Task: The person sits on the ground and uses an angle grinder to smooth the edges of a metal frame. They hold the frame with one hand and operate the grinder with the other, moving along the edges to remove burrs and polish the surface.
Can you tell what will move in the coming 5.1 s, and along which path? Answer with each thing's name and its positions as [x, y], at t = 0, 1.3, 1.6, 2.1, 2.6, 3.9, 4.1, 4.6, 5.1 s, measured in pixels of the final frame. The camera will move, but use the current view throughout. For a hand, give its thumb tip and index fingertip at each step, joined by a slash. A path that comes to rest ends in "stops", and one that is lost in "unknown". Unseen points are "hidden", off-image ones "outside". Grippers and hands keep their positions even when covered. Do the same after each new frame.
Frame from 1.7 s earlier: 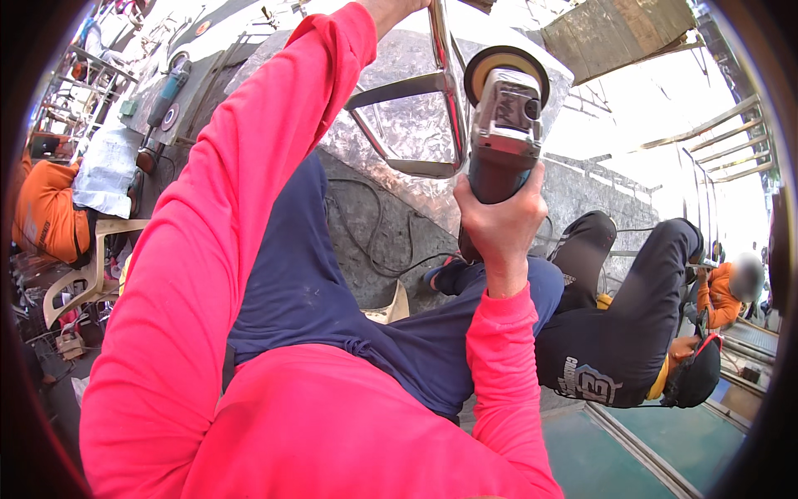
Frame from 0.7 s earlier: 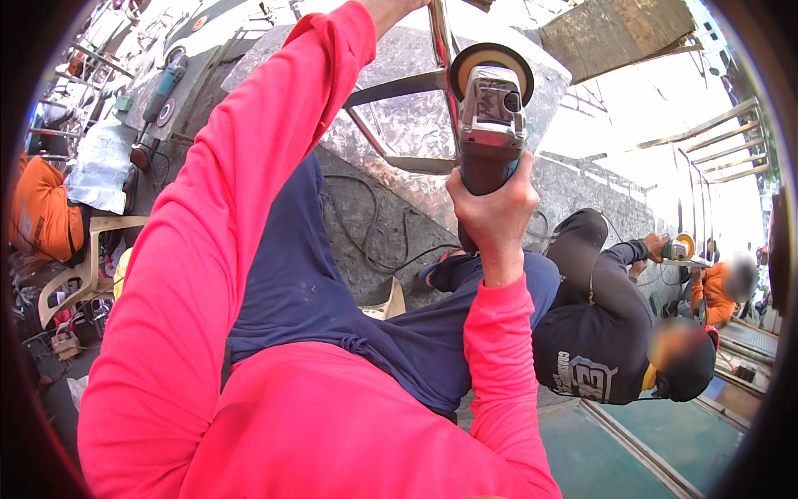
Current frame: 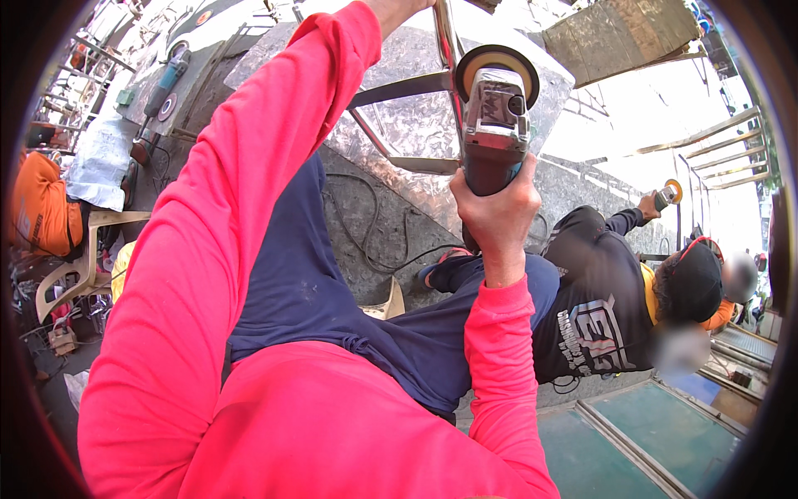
teal angle grinder: [494, 152] [494, 155] [487, 160] [490, 162] [489, 168] [491, 160] [490, 155] [487, 148] [484, 146]
chrome tubular metal frame: [409, 86] [403, 85] [397, 88] [394, 91] [398, 96] [420, 114] [419, 115] [423, 113] [425, 121]
right hand: [464, 169]/[507, 151] [462, 170]/[504, 155] [455, 173]/[494, 158] [458, 171]/[496, 156] [460, 177]/[493, 157] [467, 161]/[489, 148] [465, 158]/[488, 144] [463, 145]/[487, 134] [463, 146]/[488, 133]

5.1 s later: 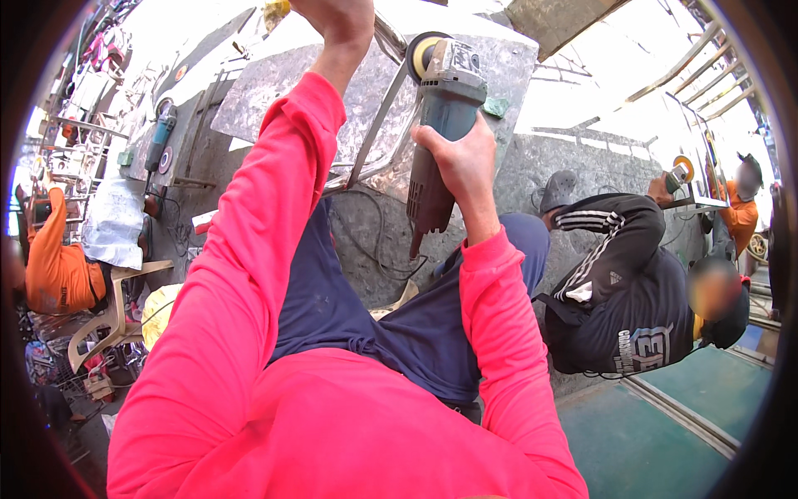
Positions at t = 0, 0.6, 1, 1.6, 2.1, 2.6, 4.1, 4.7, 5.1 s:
teal angle grinder: [444, 125] [450, 138] [439, 151] [438, 144] [427, 144] [420, 132] [429, 109] [431, 110] [426, 119]
chrome tubular metal frame: [380, 116] [368, 119] [356, 136] [368, 122] [367, 124] [375, 117] [370, 98] [365, 99] [358, 105]
left hand: outside outside [228, 43]/[236, 61] [246, 12]/[260, 26] [259, 6]/[278, 38] outside/[284, 3] outside/[286, 16] outside/[272, 23] [248, 2]/[257, 30]
right hand: [420, 129]/[447, 113] [423, 145]/[444, 128] [414, 165]/[433, 142] [408, 156]/[438, 127] [398, 161]/[432, 130] [396, 143]/[434, 124] [405, 117]/[434, 101] [404, 117]/[434, 100] [397, 134]/[425, 109]

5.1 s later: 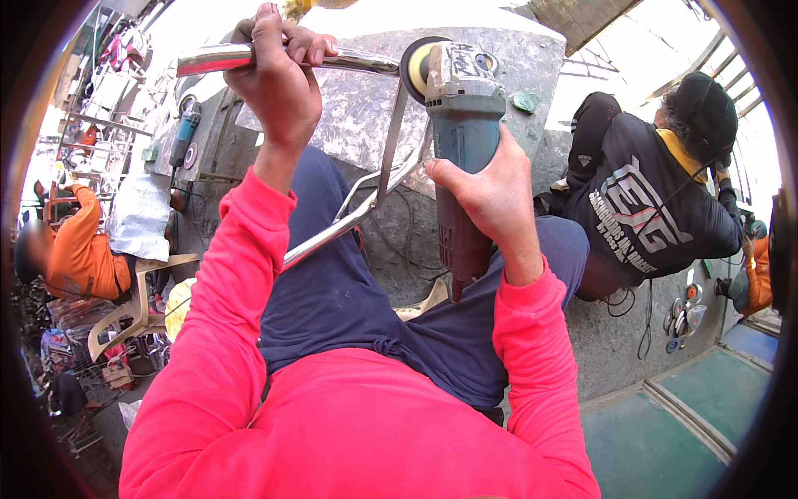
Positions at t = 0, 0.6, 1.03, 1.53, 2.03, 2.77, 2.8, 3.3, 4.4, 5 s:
teal angle grinder: [466, 143] [459, 142] [452, 151] [454, 145] [454, 153] [450, 154] [451, 154] [457, 151] [488, 172] [482, 169]
chrome tubular metal frame: [394, 128] [377, 129] [377, 136] [377, 132] [378, 140] [378, 143] [378, 144] [374, 149] [335, 144] [372, 110]
left hand: [263, 12]/[276, 44] [242, 27]/[256, 59] [239, 33]/[252, 62] [238, 33]/[250, 66] [234, 44]/[245, 77] [233, 48]/[246, 83] [233, 47]/[247, 83] [224, 60]/[239, 90] [218, 130]/[232, 132] [247, 42]/[256, 41]
right hand: [436, 161]/[465, 131] [429, 162]/[461, 133] [421, 170]/[452, 140] [423, 167]/[453, 136] [424, 172]/[457, 142] [422, 172]/[455, 141] [423, 173]/[456, 141] [429, 163]/[454, 143] [465, 184]/[485, 170] [459, 184]/[476, 172]

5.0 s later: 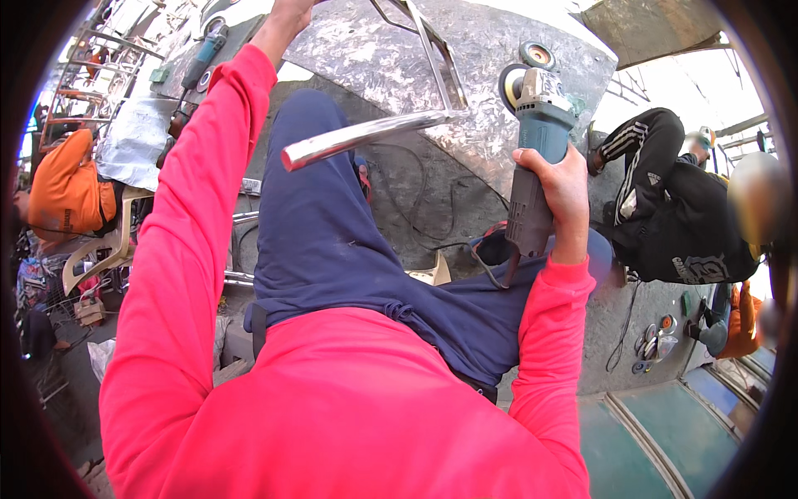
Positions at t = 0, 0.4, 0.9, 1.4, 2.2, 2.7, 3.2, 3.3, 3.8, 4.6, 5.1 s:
teal angle grinder: [541, 143] [549, 151] [547, 150] [555, 155] [564, 154] [576, 160] [533, 164] [525, 164] [516, 159] [511, 146] [514, 142]
chrome tubular metal frame: [430, 62] [436, 55] [442, 53] [430, 53] [419, 15] [473, 25] [481, 70] [484, 72] [476, 61] [463, 38] [460, 33]
left hand: outside outside outside [354, 125]/[381, 52] outside outside outside/[390, 5] outside/[393, 8] outside outside outside
right hand: [519, 151]/[531, 145] [526, 159]/[539, 148] [523, 160]/[541, 151] [534, 160]/[548, 151] [544, 161]/[555, 154] [557, 164]/[565, 159] [509, 177]/[528, 160] [503, 177]/[522, 160] [493, 174]/[517, 154] [493, 160]/[515, 141] [494, 152]/[519, 133]

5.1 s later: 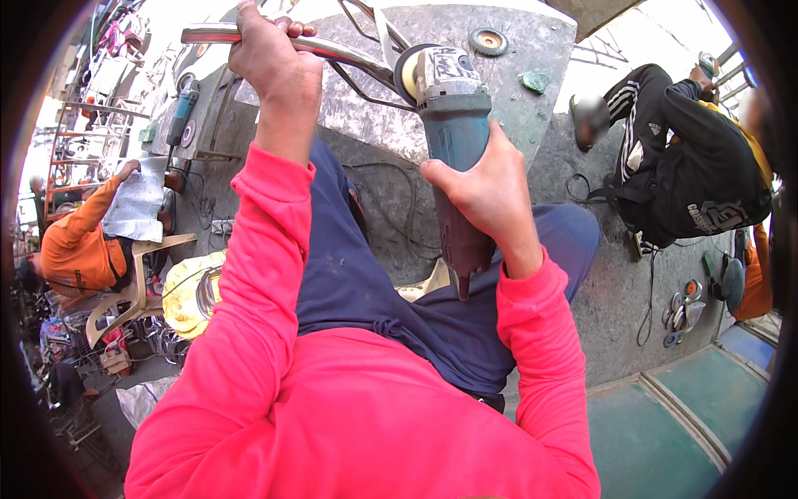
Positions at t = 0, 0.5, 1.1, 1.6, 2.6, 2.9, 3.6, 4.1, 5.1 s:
teal angle grinder: [456, 142] [461, 140] [454, 150] [447, 153] [438, 154] [453, 148] [484, 146] [496, 148] [509, 142]
chrome tubular metal frame: [382, 45] [383, 46] [392, 50] [398, 52] [389, 50] [383, 52] [355, 60] [336, 79] [322, 95]
left hand: [241, 7]/[257, 25] [244, 10]/[260, 28] [259, 7]/[275, 38] [273, 10]/[287, 53] [249, 25]/[264, 57] [237, 37]/[254, 63] [217, 84]/[227, 100] [233, 131]/[233, 141] [211, 144]/[218, 147]
right hand: [433, 159]/[465, 130] [436, 161]/[470, 134] [432, 173]/[464, 144] [427, 174]/[459, 146] [420, 178]/[456, 147] [433, 170]/[467, 148] [461, 161]/[493, 147] [474, 163]/[508, 154] [485, 158]/[512, 151]

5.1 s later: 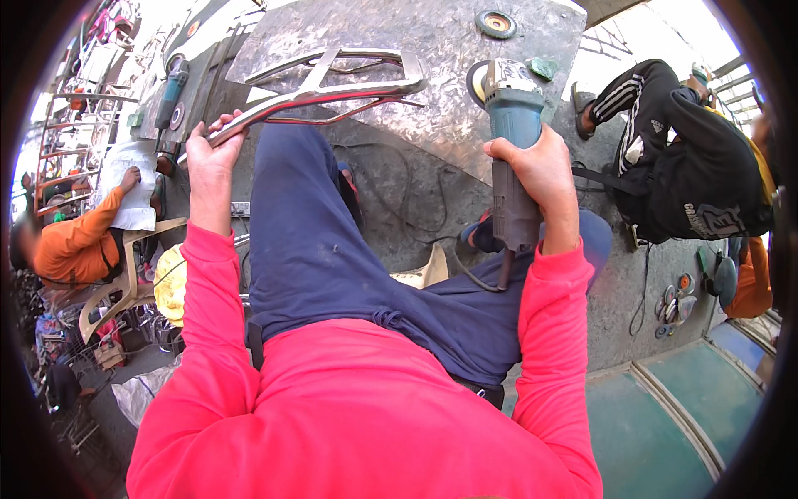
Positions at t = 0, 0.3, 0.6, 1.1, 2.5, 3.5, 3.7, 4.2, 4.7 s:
teal angle grinder: [515, 131] [513, 129] [499, 128] [468, 129] [458, 132] [465, 130] [464, 128] [468, 127] [474, 125]
chrome tubular metal frame: [318, 75] [307, 67] [309, 64] [331, 41] [374, 52] [367, 33] [362, 31] [364, 29] [362, 24]
left hand: [202, 127]/[208, 130] [190, 82]/[206, 86] [201, 70]/[219, 68] outside outside outside outside outside outside
right hand: [490, 146]/[517, 140] [487, 143]/[511, 135] [475, 144]/[498, 132] [446, 149]/[471, 127] [436, 150]/[462, 130] [442, 144]/[473, 128] [440, 146]/[470, 130] [444, 145]/[475, 131] [453, 140]/[481, 128]

